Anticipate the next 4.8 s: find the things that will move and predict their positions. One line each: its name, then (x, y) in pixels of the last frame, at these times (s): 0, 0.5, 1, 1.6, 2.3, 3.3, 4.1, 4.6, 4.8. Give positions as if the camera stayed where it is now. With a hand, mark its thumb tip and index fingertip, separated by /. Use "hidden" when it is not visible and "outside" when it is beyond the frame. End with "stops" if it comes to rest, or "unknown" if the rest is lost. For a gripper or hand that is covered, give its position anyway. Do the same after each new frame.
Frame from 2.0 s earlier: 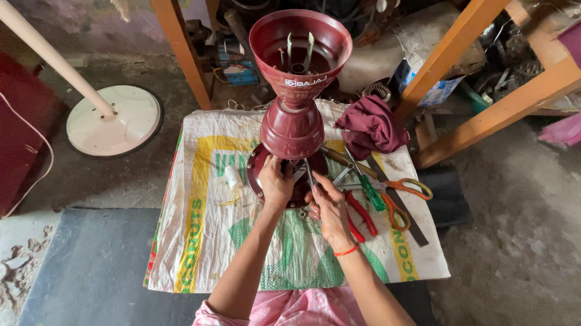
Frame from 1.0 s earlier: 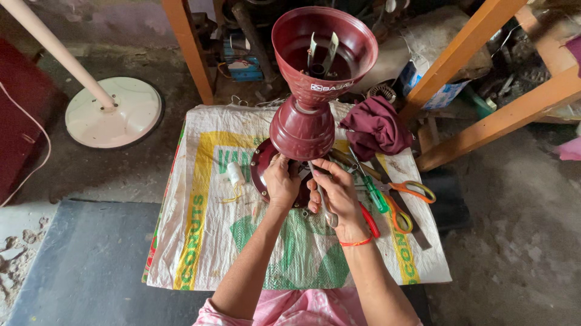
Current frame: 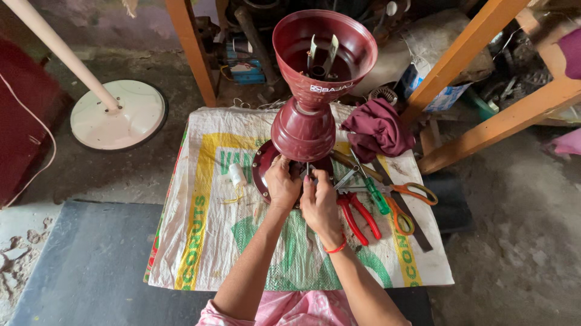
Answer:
silver wrench: (310, 186) (313, 200) (314, 187) (318, 196) (318, 188) (324, 197) (319, 185) (313, 197) (315, 193)
right hand: (305, 177)/(306, 175) (313, 176)/(315, 173) (312, 181)/(314, 169) (309, 171)/(307, 176) (314, 179)/(317, 166) (311, 169)/(310, 175) (317, 179)/(318, 167) (307, 181)/(310, 166) (309, 174)/(307, 166)

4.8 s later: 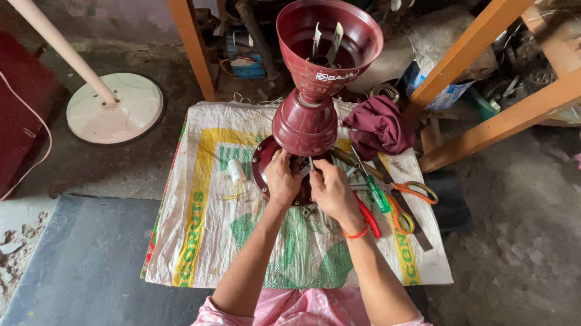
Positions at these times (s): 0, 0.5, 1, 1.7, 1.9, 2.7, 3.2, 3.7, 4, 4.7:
silver wrench: (317, 190) (321, 194) (319, 196) (329, 177) (323, 188) (323, 198) (321, 187) (314, 190) (311, 189) (317, 196)
left hand: (294, 165)/(296, 145) (297, 164)/(296, 148) (292, 149)/(295, 144) (289, 150)/(291, 145) (289, 151)/(292, 147) (289, 155)/(291, 146) stops
right hand: (311, 171)/(309, 163) (312, 171)/(308, 169) (310, 173)/(310, 166) (317, 155)/(324, 160) (313, 165)/(312, 162) (320, 172)/(319, 160) (317, 170)/(317, 160) (311, 171)/(313, 160) (310, 174)/(313, 162) (309, 160)/(308, 160)

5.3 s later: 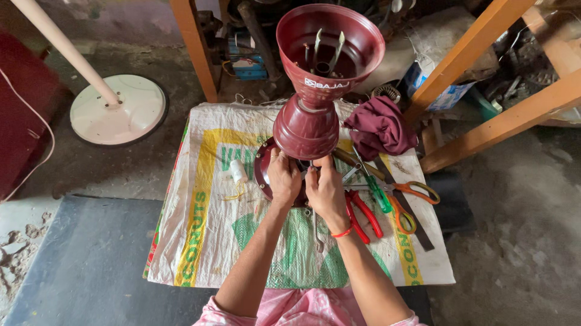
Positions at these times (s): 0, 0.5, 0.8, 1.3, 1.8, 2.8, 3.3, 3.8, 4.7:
silver wrench: (314, 203) (323, 201) (326, 199) (320, 197) (318, 201) (342, 190) (335, 196) (340, 191) (338, 191)
red-handled pliers: (358, 209) (358, 209) (358, 209) (358, 209) (358, 209) (358, 209) (358, 209) (354, 215) (346, 206)
left hand: (290, 159)/(293, 147) (293, 155)/(293, 146) (297, 157)/(297, 144) (298, 165)/(299, 146) (295, 166)/(296, 145) (294, 165)/(294, 141) (298, 168)/(296, 143) (345, 221)/(336, 209) (355, 232)/(336, 203)
right hand: (310, 167)/(313, 157) (316, 170)/(320, 168) (317, 168)/(321, 161) (312, 170)/(316, 161) (314, 171)/(317, 159) (314, 153)/(315, 155) (313, 159)/(313, 160) stops

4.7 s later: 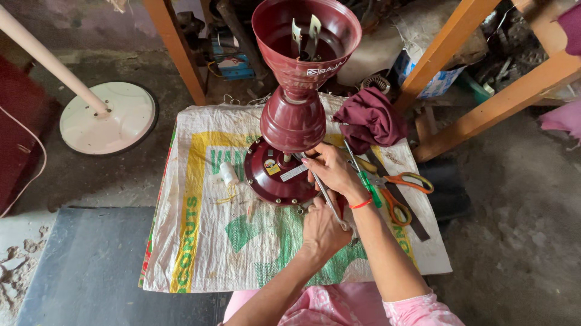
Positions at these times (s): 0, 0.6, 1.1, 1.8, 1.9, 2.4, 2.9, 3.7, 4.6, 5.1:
silver wrench: (322, 188) (320, 188) (315, 179) (299, 171) (299, 171) (299, 171) (299, 171) (299, 171) (299, 171) (307, 175)
red-handled pliers: (334, 203) (268, 224) (263, 199) (281, 194) (283, 192) (296, 184) (293, 181) (294, 180) (295, 183) (298, 183)
left hand: (349, 227)/(329, 199) (271, 246)/(276, 233) (283, 231)/(279, 211) (309, 215)/(300, 203) (306, 210)/(302, 202) (294, 186)/(303, 191) (291, 183)/(297, 181) (307, 174)/(294, 176) (317, 182)/(294, 175) (315, 183)/(288, 166)
right hand: (303, 160)/(302, 157) (305, 159)/(303, 158) (302, 160)/(305, 151) (303, 195)/(298, 201) (303, 197)/(296, 195) (316, 187)/(311, 177) (314, 179)/(310, 173) (319, 178)/(319, 179) (326, 171)/(322, 178) (321, 184)/(318, 169)

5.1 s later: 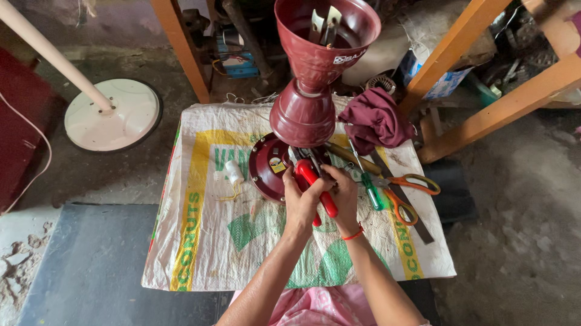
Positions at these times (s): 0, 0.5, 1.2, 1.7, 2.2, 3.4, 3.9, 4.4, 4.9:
red-handled pliers: (310, 180) (304, 182) (297, 182) (294, 182) (275, 181) (252, 173) (251, 170) (250, 158) (252, 155)
left hand: (322, 181)/(295, 164) (317, 181)/(301, 162) (305, 185)/(299, 167) (300, 187)/(298, 171) (275, 189)/(268, 174) (269, 179)/(261, 159) (266, 169)/(260, 151) (262, 170)/(261, 151) (264, 167)/(267, 142)
right hand: (327, 182)/(325, 167) (325, 180)/(322, 170) (319, 178)/(320, 169) (314, 183)/(318, 169) (317, 180)/(318, 168) stops

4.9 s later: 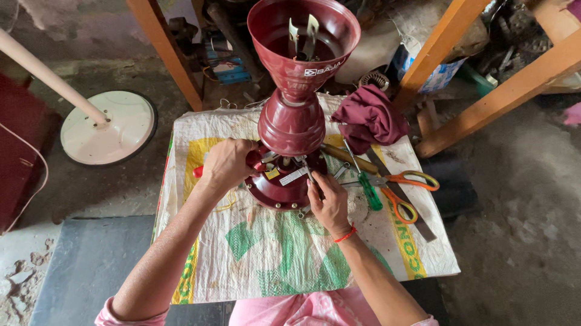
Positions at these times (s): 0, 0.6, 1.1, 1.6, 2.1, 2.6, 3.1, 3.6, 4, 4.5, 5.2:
silver wrench: (312, 180) (312, 179) (313, 180) (313, 179) (315, 179) (315, 179) (315, 179) (324, 185) stops
red-handled pliers: (245, 163) (245, 166) (253, 173) (256, 190) (283, 191) (289, 192) (288, 200) (253, 218) (247, 220) stops
left hand: (258, 174)/(259, 149) (251, 166)/(249, 157) (265, 176)/(256, 167) (271, 181)/(269, 176) (282, 183)/(281, 177) (277, 190)/(285, 184) (272, 197)/(275, 191) (263, 216)/(238, 198) (286, 157)/(280, 148) (295, 168)/(286, 149) (292, 159)/(285, 146)
right hand: (311, 182)/(313, 172) (311, 182)/(314, 171) (311, 182)/(313, 171) (310, 181)/(313, 171) (295, 200)/(305, 186) (309, 196)/(299, 197) (307, 207)/(297, 207) (320, 189)/(329, 180) (319, 191)/(325, 189) (321, 193)/(330, 181) (324, 193)/(326, 178)

